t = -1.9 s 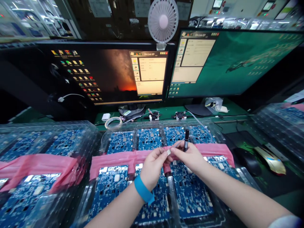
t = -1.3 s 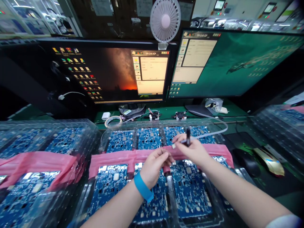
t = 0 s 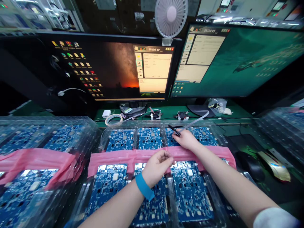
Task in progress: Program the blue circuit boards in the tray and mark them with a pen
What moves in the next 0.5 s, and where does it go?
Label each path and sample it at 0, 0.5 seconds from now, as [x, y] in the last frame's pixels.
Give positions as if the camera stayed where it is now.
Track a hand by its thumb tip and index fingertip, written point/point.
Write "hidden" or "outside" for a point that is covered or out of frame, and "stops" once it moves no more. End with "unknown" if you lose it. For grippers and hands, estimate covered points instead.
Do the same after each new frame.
grey programming ribbon cable: [205, 115] [199, 117]

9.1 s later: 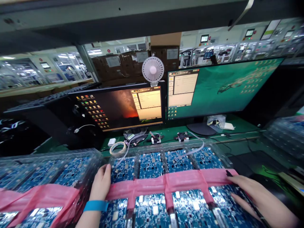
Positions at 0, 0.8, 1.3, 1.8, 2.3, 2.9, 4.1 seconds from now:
black marker pen: [245, 195] [245, 196] [244, 196] [245, 196] [245, 196] [247, 196] [204, 164]
left hand: [109, 166]/[108, 165] [109, 166]/[109, 165] [109, 166]/[109, 165] [109, 166]/[109, 166] [109, 166]/[109, 166] [109, 165]/[104, 164] [182, 193]/[181, 190]
right hand: [235, 195]/[229, 179] [234, 194]/[228, 179] [234, 194]/[228, 179] [234, 193]/[227, 180] [233, 193]/[227, 180] [236, 192]/[230, 181] [190, 160]/[189, 159]

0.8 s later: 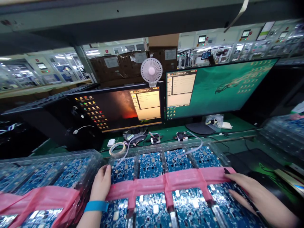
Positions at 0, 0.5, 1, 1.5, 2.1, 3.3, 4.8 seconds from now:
black marker pen: [243, 193] [242, 193] [242, 193] [243, 193] [245, 193] [203, 163] [201, 181]
left hand: [109, 166]/[109, 166] [109, 167]/[109, 166] [109, 167]/[109, 167] [109, 167]/[109, 167] [109, 166]/[104, 164] [181, 191]/[181, 189] [181, 191]/[180, 189]
right hand: [233, 191]/[226, 177] [233, 191]/[227, 177] [232, 190]/[225, 178] [232, 191]/[226, 178] [235, 189]/[229, 179] [189, 159]/[188, 159] [190, 175]/[184, 178]

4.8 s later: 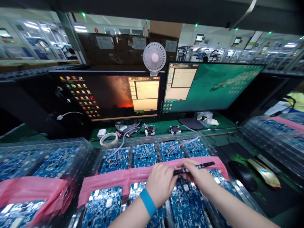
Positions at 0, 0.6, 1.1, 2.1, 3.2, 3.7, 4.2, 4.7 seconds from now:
black marker pen: [195, 168] [178, 162] [184, 169] [172, 151] stops
grey programming ribbon cable: [198, 135] [196, 136] [193, 134] [209, 161] [209, 161] [209, 160] [208, 160] [206, 163]
left hand: [176, 177]/[175, 175] [169, 171]/[170, 170] [172, 175]/[170, 172] [169, 167]/[167, 169] stops
right hand: [185, 162]/[179, 165] [175, 158]/[173, 149] [167, 150]/[169, 152] [184, 196]/[184, 199] [183, 196]/[183, 198] [183, 197]/[183, 198] [184, 197]/[182, 197] [181, 200]/[182, 199]

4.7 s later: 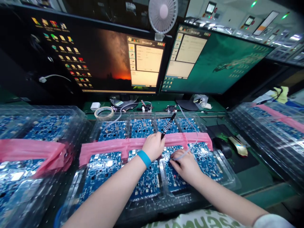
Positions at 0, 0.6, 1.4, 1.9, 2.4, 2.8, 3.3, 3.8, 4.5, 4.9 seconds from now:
black marker pen: [168, 125] [163, 127] [168, 129] [196, 167] [225, 152] [128, 130] [125, 126] [140, 140] [151, 140] [150, 153]
black pen cap: hidden hidden hidden [176, 158] [151, 136] [124, 144] [124, 146] [122, 146] [127, 145] [129, 159]
left hand: [165, 138]/[162, 139] [162, 136]/[160, 140] [163, 137]/[164, 137] [181, 164]/[173, 158] [150, 142]/[146, 143] [123, 148]/[121, 150] [122, 150]/[122, 151] [121, 148]/[121, 150] [126, 149]/[128, 145] [134, 163]/[136, 160]
right hand: [171, 161]/[172, 161] [230, 140]/[230, 138] [225, 129]/[225, 125] [184, 162]/[177, 159] [209, 146]/[194, 145] [119, 130]/[118, 132] [118, 128]/[118, 130] [127, 136]/[125, 137] [142, 136]/[138, 140] [137, 146]/[125, 147]

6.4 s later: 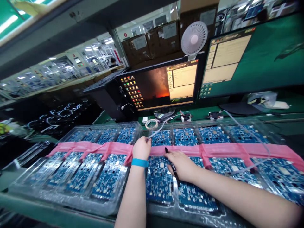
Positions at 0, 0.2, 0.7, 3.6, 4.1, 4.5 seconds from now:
black marker pen: [172, 164] [179, 184] [184, 196] hidden outside hidden
black pen cap: [167, 151] [169, 165] [171, 173] hidden [288, 200] hidden
grey programming ribbon cable: [164, 123] [167, 136] [169, 139] [170, 132] stops
left hand: [149, 141]/[148, 143] [148, 161]/[148, 160] [153, 167]/[151, 173] unknown
right hand: [170, 168]/[164, 158] [177, 186]/[167, 172] [184, 200]/[170, 184] unknown

